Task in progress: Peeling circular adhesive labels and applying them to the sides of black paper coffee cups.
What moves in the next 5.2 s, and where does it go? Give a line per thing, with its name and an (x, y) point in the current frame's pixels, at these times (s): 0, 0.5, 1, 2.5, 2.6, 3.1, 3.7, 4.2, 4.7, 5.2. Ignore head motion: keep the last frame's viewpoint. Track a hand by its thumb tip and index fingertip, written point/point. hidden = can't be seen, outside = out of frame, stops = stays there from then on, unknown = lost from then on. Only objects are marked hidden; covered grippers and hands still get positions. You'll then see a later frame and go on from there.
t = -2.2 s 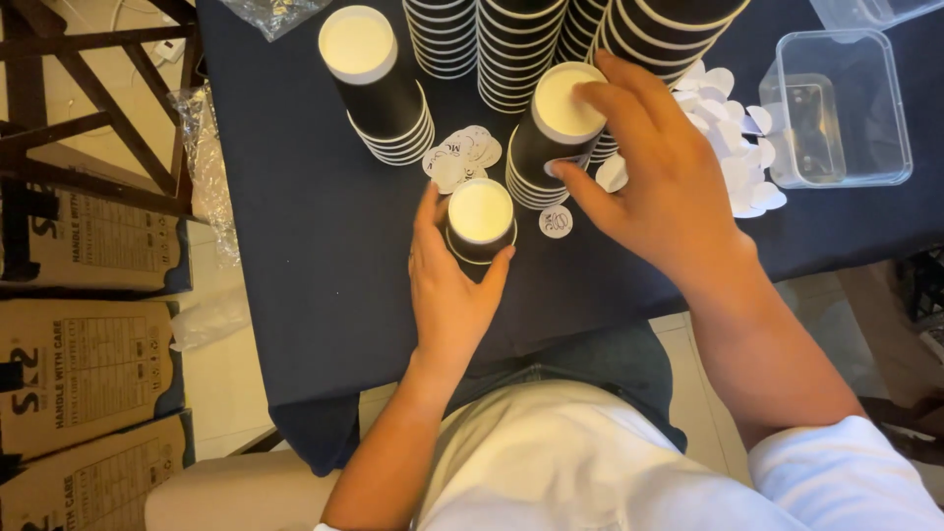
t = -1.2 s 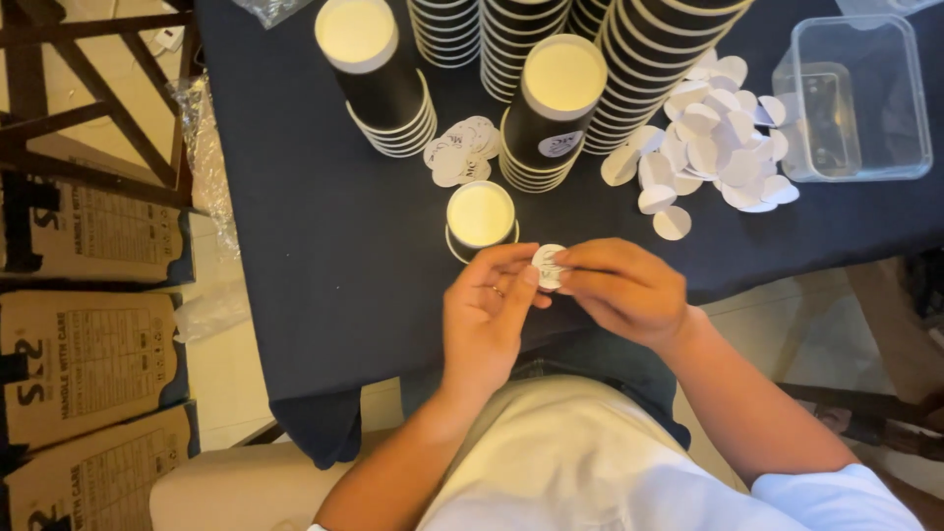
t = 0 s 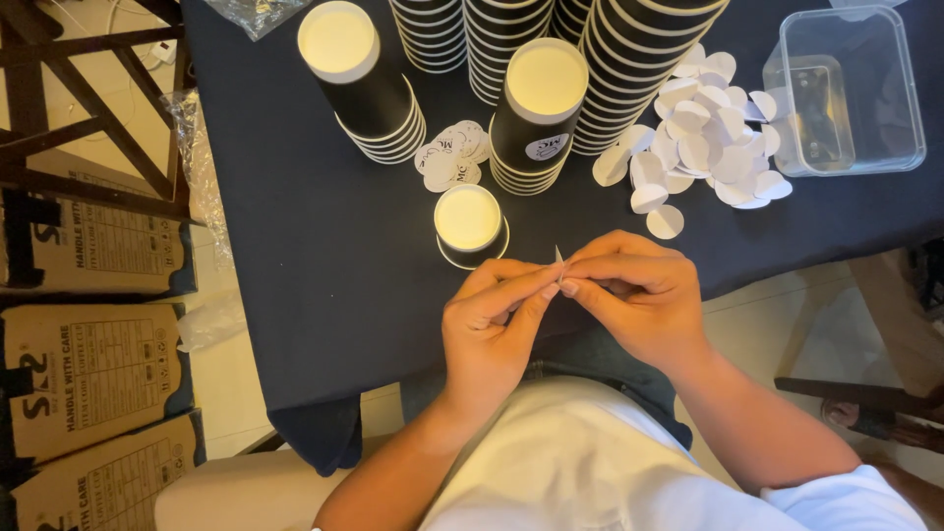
round white MC logo label: (559, 261) (557, 264) (552, 264) (556, 271) (557, 270) (557, 265) (555, 248) (561, 238) (554, 233) (562, 245)
left hand: (556, 284)/(558, 267) (553, 287)/(555, 269) (549, 288)/(551, 271) (549, 292)/(556, 277) (552, 289)/(556, 275) (551, 285)/(558, 271) (549, 266)/(555, 255) (553, 255)/(561, 239) (543, 258)/(555, 238) (551, 263)/(548, 243)
right hand: (566, 279)/(564, 275) (563, 281)/(560, 280) (559, 287)/(559, 281) (560, 292)/(560, 286) (560, 292)/(561, 284) (561, 288)/(561, 282) (556, 274)/(561, 269) (563, 267)/(566, 259) (571, 265)/(566, 256) (567, 270)/(607, 236)

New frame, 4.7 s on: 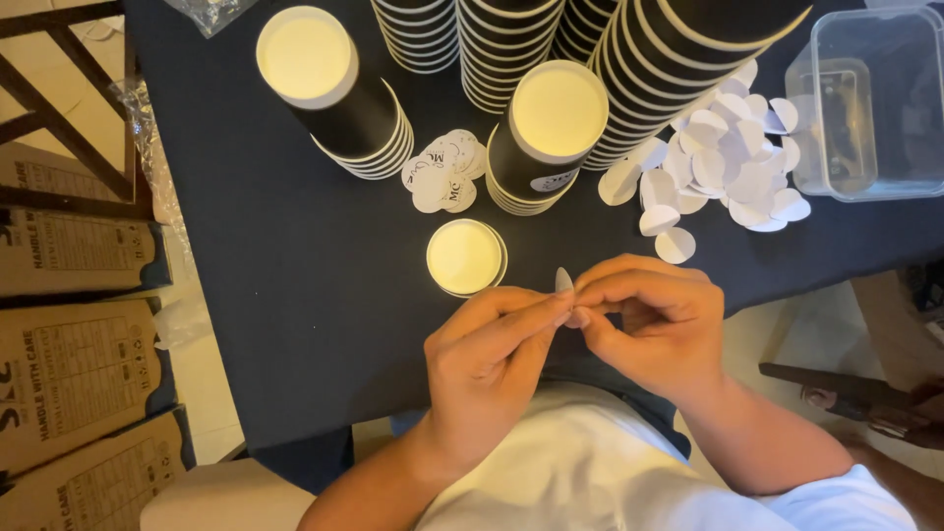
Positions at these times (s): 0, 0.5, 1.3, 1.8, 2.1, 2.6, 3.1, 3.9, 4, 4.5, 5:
round white MC logo label: (563, 285) (573, 299) (571, 305) (570, 304) (575, 308) (563, 316) (566, 318) (583, 326) stops
left hand: (551, 313)/(567, 298) (561, 321)/(558, 303) (560, 325)/(554, 299) (560, 325)/(558, 310) (572, 337)/(556, 304) (550, 323)/(543, 301) (556, 337)/(545, 321) (563, 346)/(557, 316) (577, 360)/(560, 324) (581, 353)/(570, 320) (579, 350)/(578, 338)
right hand: (579, 309)/(574, 303) (575, 315)/(620, 283) (580, 324)/(628, 282) (579, 325)/(638, 281) (579, 328)/(649, 285) (595, 352)/(634, 295) (581, 320)/(583, 321) (586, 344)/(630, 280) (590, 344)/(642, 278) (605, 348)/(670, 285) (601, 343)/(667, 289)

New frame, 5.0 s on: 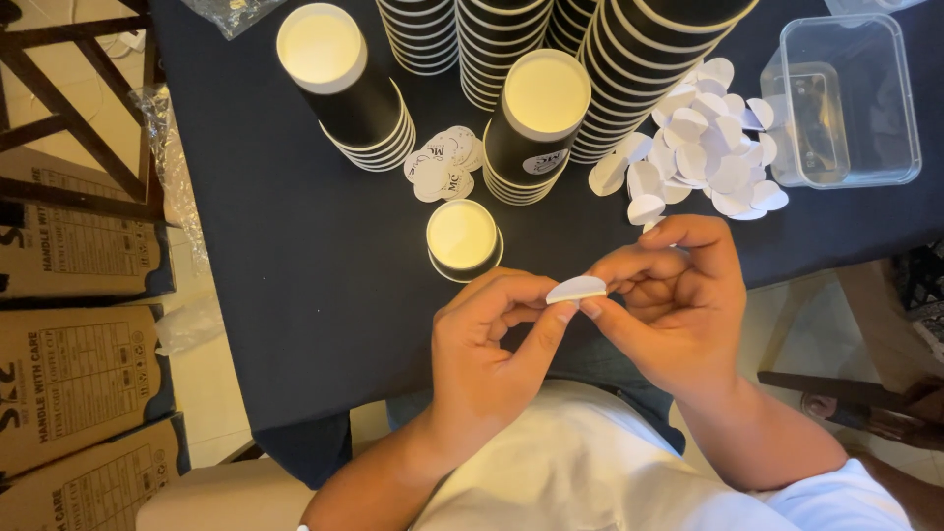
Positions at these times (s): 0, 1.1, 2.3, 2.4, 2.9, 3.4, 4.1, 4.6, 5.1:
black paper coffee cup: (463, 240) (463, 240) (535, 247) (535, 249) (536, 250) (526, 249) (533, 252) (545, 258) (614, 190)
round white MC logo label: (575, 291) (569, 317) (587, 294) (580, 292) (560, 277) (542, 273) (546, 275) (559, 294) (625, 238)
left hand: (568, 305)/(567, 295) (535, 296)/(519, 221) (510, 266)/(514, 211) (505, 264)/(514, 211) (542, 285)/(525, 217) (526, 268)/(517, 215) (538, 276)/(524, 203) (543, 299)/(524, 217) (536, 281)/(463, 196)
right hand: (590, 304)/(649, 251) (574, 305)/(544, 278) (601, 287)/(599, 285) (593, 283)/(593, 282) (576, 276)/(575, 271) (583, 274)/(562, 266) (653, 206)/(656, 184) (610, 288)/(589, 181) (636, 252)/(711, 117)

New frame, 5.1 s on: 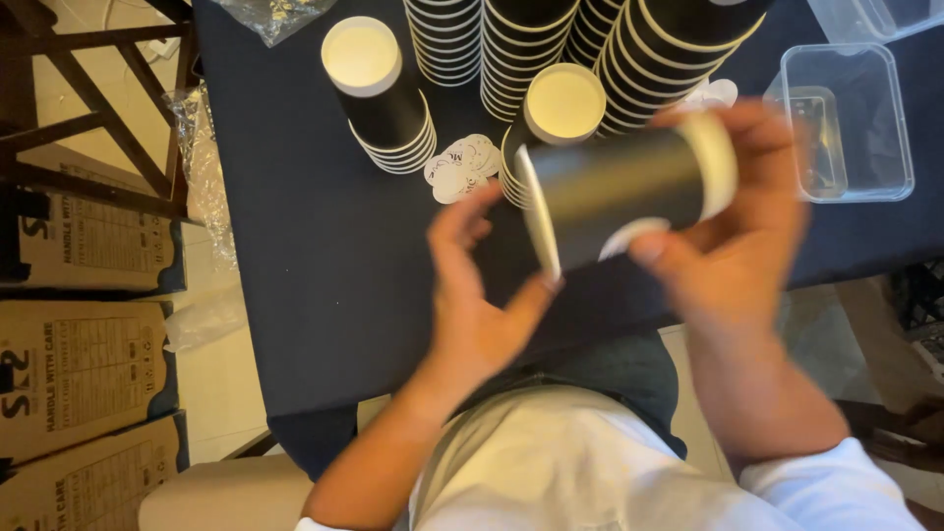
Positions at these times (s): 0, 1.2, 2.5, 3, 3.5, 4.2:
black paper coffee cup: (625, 192) (570, 109) stops
round white MC logo label: (634, 237) (567, 157) stops
short stack of black paper cups: (379, 96) (378, 205) (383, 196) stops
small pile of round MC logo labels: (462, 167) (452, 241) (468, 207) stops
round white MC logo label: hidden hidden (479, 247) (503, 245) (534, 262) (537, 264)
left hand: (551, 275)/(485, 194) (417, 239)/(331, 175) (479, 269)/(467, 230) (498, 269)/(474, 229) (528, 280)/(525, 258) (534, 288)/(533, 281)
right hand: (647, 241)/(716, 124) (461, 220)/(435, 171) (500, 255)/(482, 228) (518, 232)/(521, 208) (539, 251)/(568, 219) (550, 284)/(587, 258)

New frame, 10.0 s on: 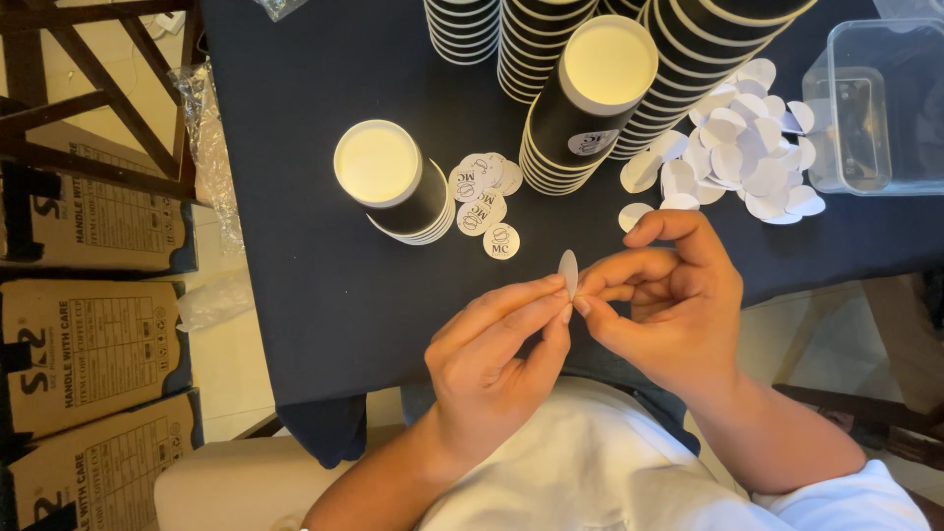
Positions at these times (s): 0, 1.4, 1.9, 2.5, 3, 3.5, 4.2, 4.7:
round white MC logo label: (568, 274) (568, 281) (565, 282) (555, 279) (555, 279) (572, 293) (560, 286) (564, 287)
left hand: (556, 303)/(564, 298) (559, 308)/(565, 299) (551, 305)/(555, 305) (550, 303)/(555, 298) (550, 300)/(554, 298) (545, 297)/(559, 300) (539, 279)/(541, 286) (549, 287)/(542, 289)
right hand: (580, 297)/(631, 250) (574, 309)/(627, 260) (566, 315)/(616, 259) (566, 314)/(615, 248) (569, 307)/(613, 244) (581, 305)/(620, 250) (560, 348)/(636, 268) (570, 308)/(638, 255)

